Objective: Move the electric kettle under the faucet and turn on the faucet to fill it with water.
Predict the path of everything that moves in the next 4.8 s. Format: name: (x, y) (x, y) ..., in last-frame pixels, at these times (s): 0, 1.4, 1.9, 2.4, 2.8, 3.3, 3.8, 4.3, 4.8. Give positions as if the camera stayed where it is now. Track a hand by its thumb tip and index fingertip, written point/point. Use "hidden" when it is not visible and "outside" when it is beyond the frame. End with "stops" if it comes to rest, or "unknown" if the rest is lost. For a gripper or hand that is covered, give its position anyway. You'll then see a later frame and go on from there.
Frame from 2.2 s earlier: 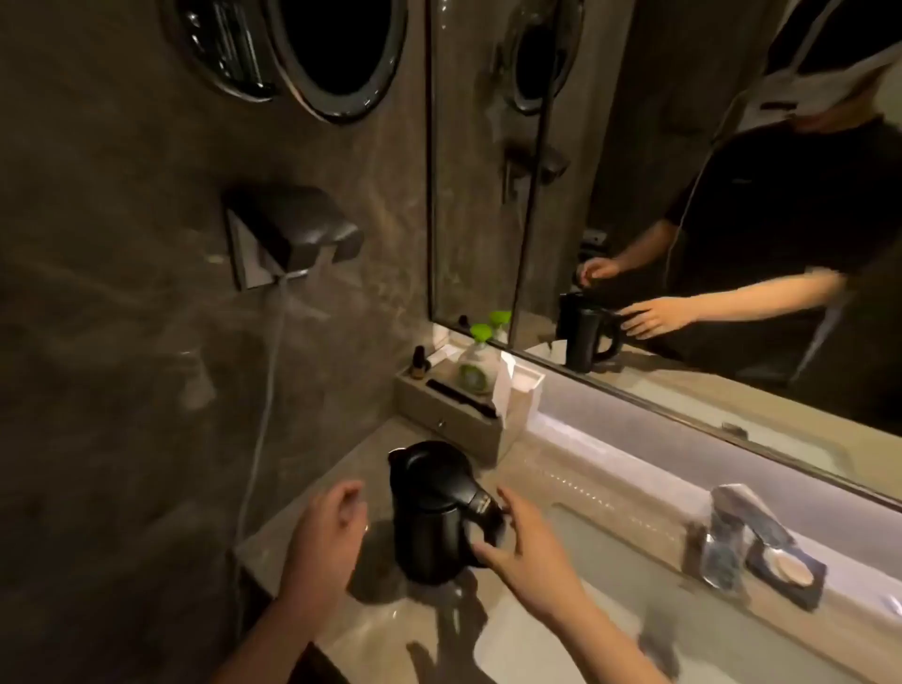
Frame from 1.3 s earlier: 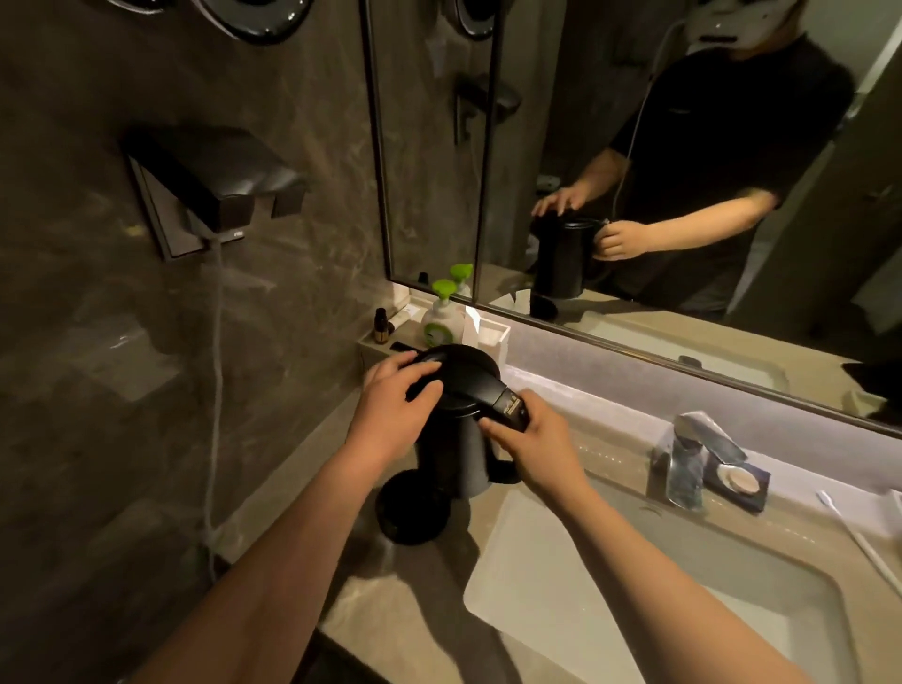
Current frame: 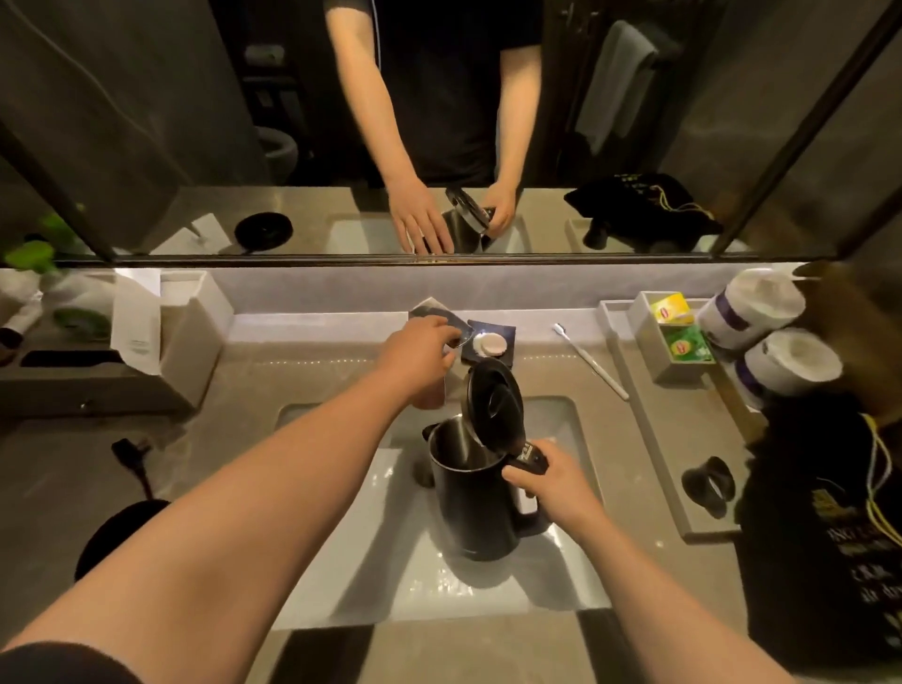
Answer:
black electric kettle: (476, 487) (452, 456) stops
left hand: (452, 351)/(458, 332) (426, 339)/(446, 322) (426, 346)/(443, 315) (426, 353)/(440, 314) stops
right hand: (502, 470)/(509, 457) (477, 436)/(483, 426) stops

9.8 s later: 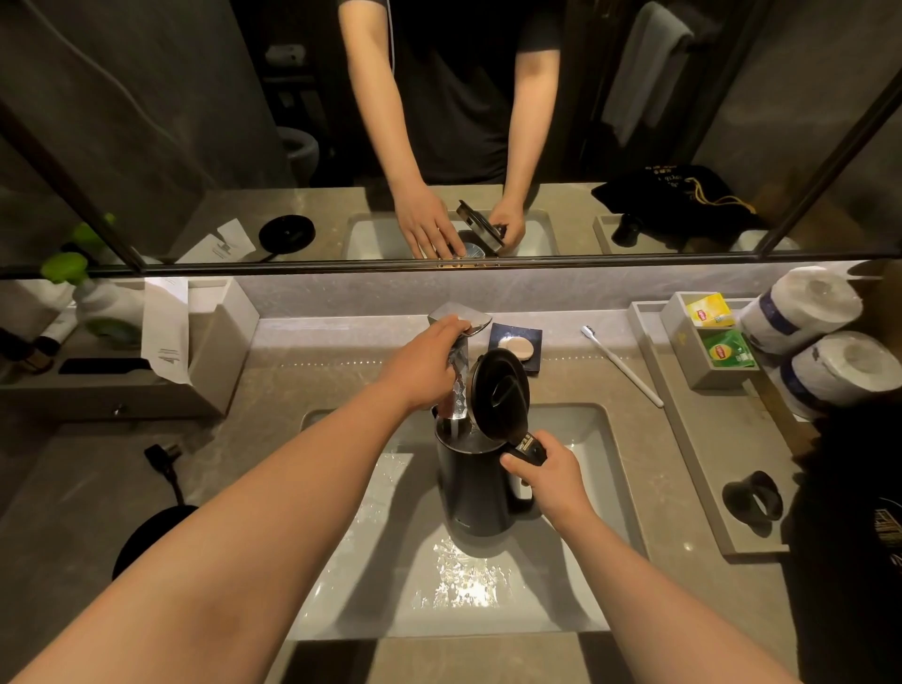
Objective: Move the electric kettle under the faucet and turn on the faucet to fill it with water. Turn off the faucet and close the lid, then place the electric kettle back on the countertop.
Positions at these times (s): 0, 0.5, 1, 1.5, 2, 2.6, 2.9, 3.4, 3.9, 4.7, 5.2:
black electric kettle: (479, 472) (478, 473) (476, 473) (474, 474) (473, 473) (470, 474) (470, 474) (478, 482) (515, 491) (491, 511) (376, 523)
left hand: (448, 365)/(468, 321) (448, 364)/(469, 324) (446, 364)/(469, 324) (446, 363)/(472, 319) (447, 359)/(471, 319) (447, 358)/(470, 320) (447, 363)/(471, 321) (441, 357)/(471, 332) (491, 405)/(500, 377) (429, 444)/(439, 405) (298, 460)/(311, 428)
right hand: (501, 455)/(512, 447) (501, 459)/(511, 449) (499, 459)/(508, 446) (498, 462)/(509, 451) (498, 463)/(507, 450) (496, 465)/(506, 453) (496, 466)/(506, 455) (505, 474)/(516, 462) (542, 492)/(554, 480) (535, 504)/(551, 493) (425, 510)/(437, 482)

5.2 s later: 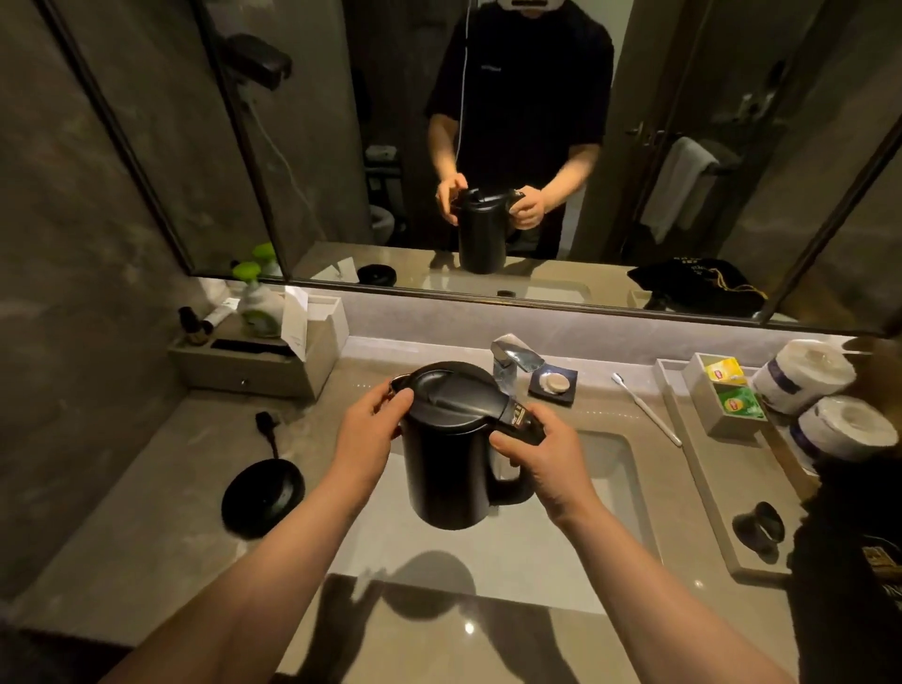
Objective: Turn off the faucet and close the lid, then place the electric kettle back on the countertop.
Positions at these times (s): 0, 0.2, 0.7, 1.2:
black electric kettle: (454, 444) (394, 438) (234, 454) (225, 454)
left hand: (408, 393)/(417, 378) (341, 398)/(356, 381) (183, 444)/(182, 414) (179, 441)/(174, 414)
right hand: (491, 436)/(500, 421) (432, 432)/(439, 411) (287, 444)/(289, 425) (273, 439)/(270, 421)

